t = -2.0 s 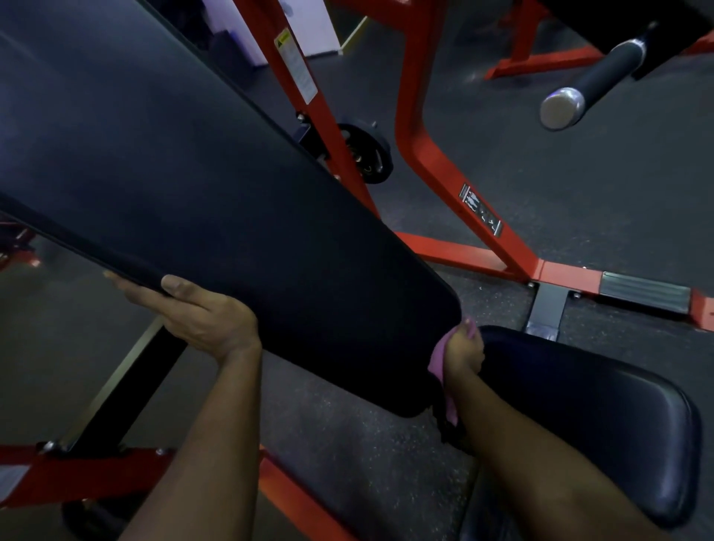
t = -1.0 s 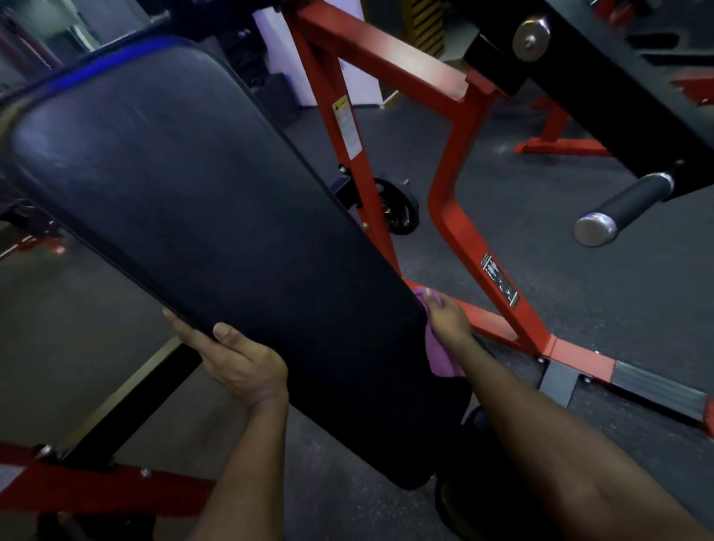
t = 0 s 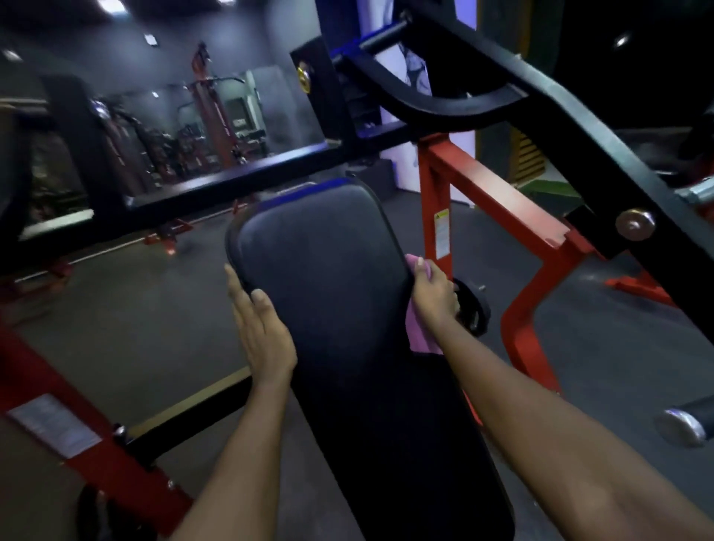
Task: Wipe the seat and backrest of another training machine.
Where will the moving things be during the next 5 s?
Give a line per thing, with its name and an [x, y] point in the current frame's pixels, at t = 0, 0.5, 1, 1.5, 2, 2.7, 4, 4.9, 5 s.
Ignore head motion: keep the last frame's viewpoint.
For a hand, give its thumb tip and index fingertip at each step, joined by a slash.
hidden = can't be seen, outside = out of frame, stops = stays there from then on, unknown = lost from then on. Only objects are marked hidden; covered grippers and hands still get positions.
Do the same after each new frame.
pink cleaning cloth with black trim: [417, 319] [376, 224] [364, 181] [324, 188] [294, 213] [150, 349] [247, 271] [253, 274] [262, 304]
left hand: [253, 288]/[226, 266] [250, 266]/[216, 241] [215, 261]/[214, 239] [143, 271]/[171, 261] [42, 281]/[69, 260] [89, 311]/[61, 231] [248, 251]/[216, 228] [264, 290]/[242, 241] [273, 315]/[249, 271]
right hand: [421, 259]/[411, 260] [349, 157]/[348, 171] [271, 172]/[281, 186] [224, 195]/[236, 204] [189, 239]/[203, 244] [100, 236]/[100, 248] [344, 195]/[335, 176] [378, 217]/[382, 191] [398, 240]/[395, 234]

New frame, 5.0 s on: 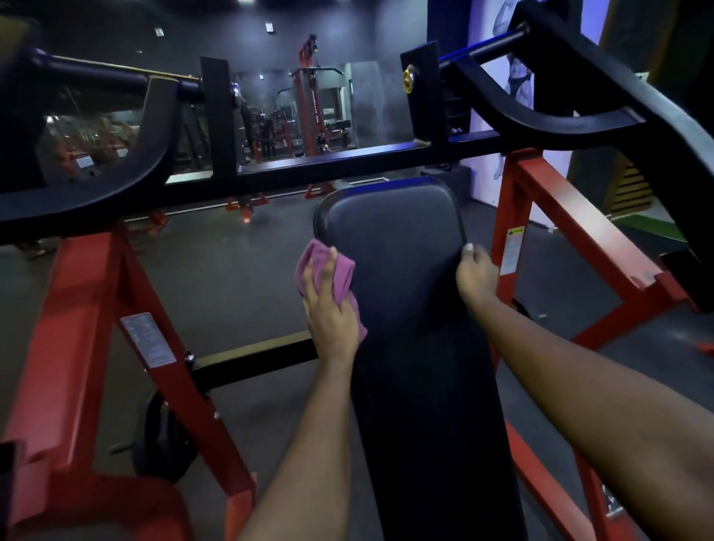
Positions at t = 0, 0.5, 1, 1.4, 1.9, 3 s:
pink cleaning cloth with black trim: [335, 279] [346, 312] [350, 334] [362, 419] [374, 500] outside
left hand: [341, 291]/[331, 248] [351, 335]/[339, 281] [353, 344]/[329, 298] [369, 435]/[338, 386] [382, 503]/[359, 469] outside/[377, 537]
right hand: [469, 249]/[466, 243] [467, 255]/[468, 247] [486, 324]/[479, 327] [490, 339]/[485, 338] [496, 388]/[490, 388] [492, 507]/[499, 484]

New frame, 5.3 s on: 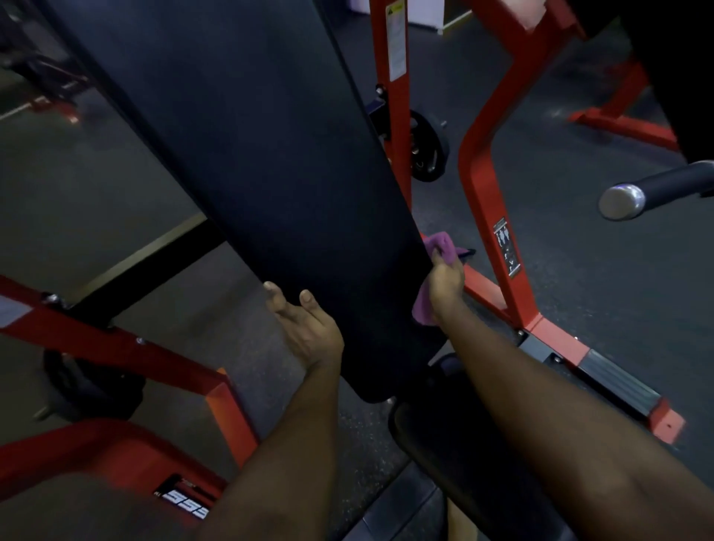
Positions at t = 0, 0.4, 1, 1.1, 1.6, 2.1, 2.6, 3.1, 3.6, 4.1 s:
pink cleaning cloth with black trim: [433, 279] [426, 303] [358, 414] [323, 454] hidden hidden hidden hidden outside outside
left hand: [297, 292]/[266, 289] [300, 308]/[290, 288] [222, 410]/[229, 401] [156, 453]/[171, 457] unknown
right hand: [430, 248]/[421, 254] [419, 245]/[418, 247] [339, 309]/[377, 321] [312, 333]/[340, 352] unknown

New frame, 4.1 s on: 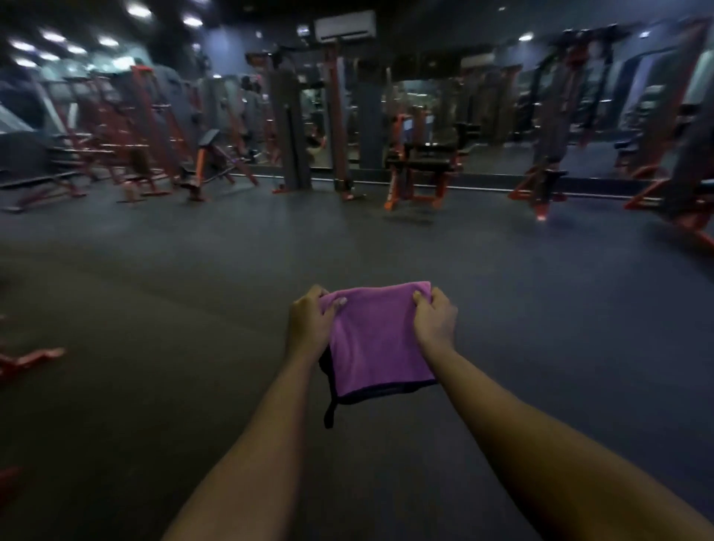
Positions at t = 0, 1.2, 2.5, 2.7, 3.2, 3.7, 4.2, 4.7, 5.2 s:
pink cleaning cloth with black trim: [378, 339] [183, 213] [67, 190] [46, 190] [3, 201] outside outside outside outside
left hand: [342, 298]/[329, 309] [158, 201]/[153, 207] [47, 182]/[45, 186] [25, 183]/[22, 187] outside outside outside outside outside
right hand: [421, 294]/[413, 303] [189, 191]/[185, 195] [69, 177]/[66, 178] [47, 177]/[44, 178] [1, 190]/outside outside outside outside outside

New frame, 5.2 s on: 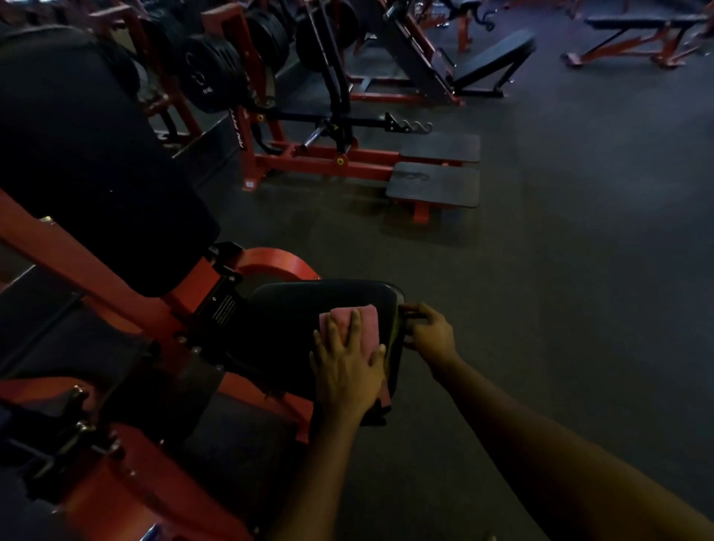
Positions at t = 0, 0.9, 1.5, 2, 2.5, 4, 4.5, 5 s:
pink cleaning cloth with black trim: [353, 340] [375, 328] [383, 305] [371, 294] [382, 296] [351, 290] [347, 325] [319, 343]
left hand: [384, 346]/[351, 309] [396, 332]/[385, 295] [404, 304]/[396, 275] [389, 290]/[380, 271] [399, 288]/[393, 278] [367, 282]/[357, 268] [361, 317]/[345, 298] [332, 331]/[310, 319]
right hand: [412, 324]/[402, 312] [408, 329]/[404, 310] [412, 333]/[402, 310] [406, 320]/[399, 304] [411, 333]/[400, 311] [404, 294]/[397, 293] [405, 294]/[397, 295] [407, 294]/[403, 290]

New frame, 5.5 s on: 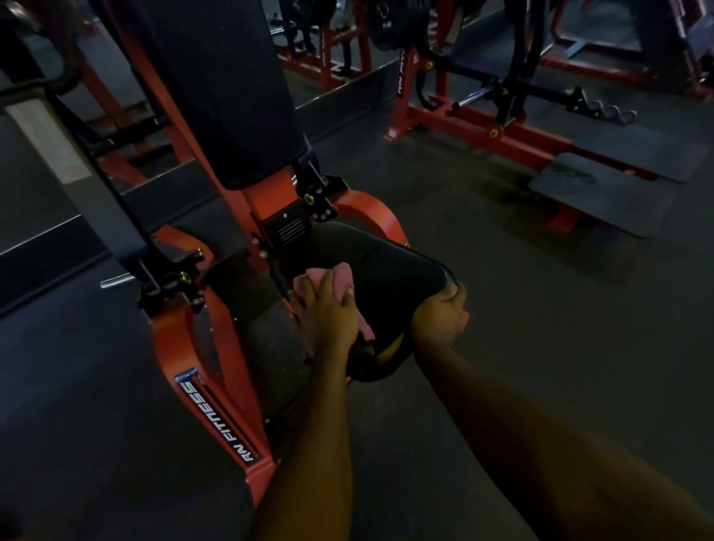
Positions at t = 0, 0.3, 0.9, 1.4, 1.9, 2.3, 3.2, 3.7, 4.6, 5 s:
pink cleaning cloth with black trim: [331, 297] [357, 306] [395, 306] [345, 298] [328, 301] [344, 304] [393, 277] [379, 260] [342, 270] [321, 283]
left hand: [346, 294]/[330, 274] [373, 304]/[364, 278] [420, 319]/[416, 282] [362, 295]/[347, 270] [337, 301]/[325, 279] [359, 316]/[353, 287] [406, 286]/[420, 258] [391, 268]/[400, 242] [352, 271]/[352, 246] [333, 284]/[329, 258]
right hand: [457, 286]/[461, 282] [458, 287]/[460, 282] [453, 290]/[450, 281] [462, 292]/[464, 286] [460, 290]/[462, 288] [445, 289]/[464, 297] [449, 298]/[463, 297] [449, 295]/[463, 297] [445, 293]/[457, 295] [444, 293]/[457, 295]

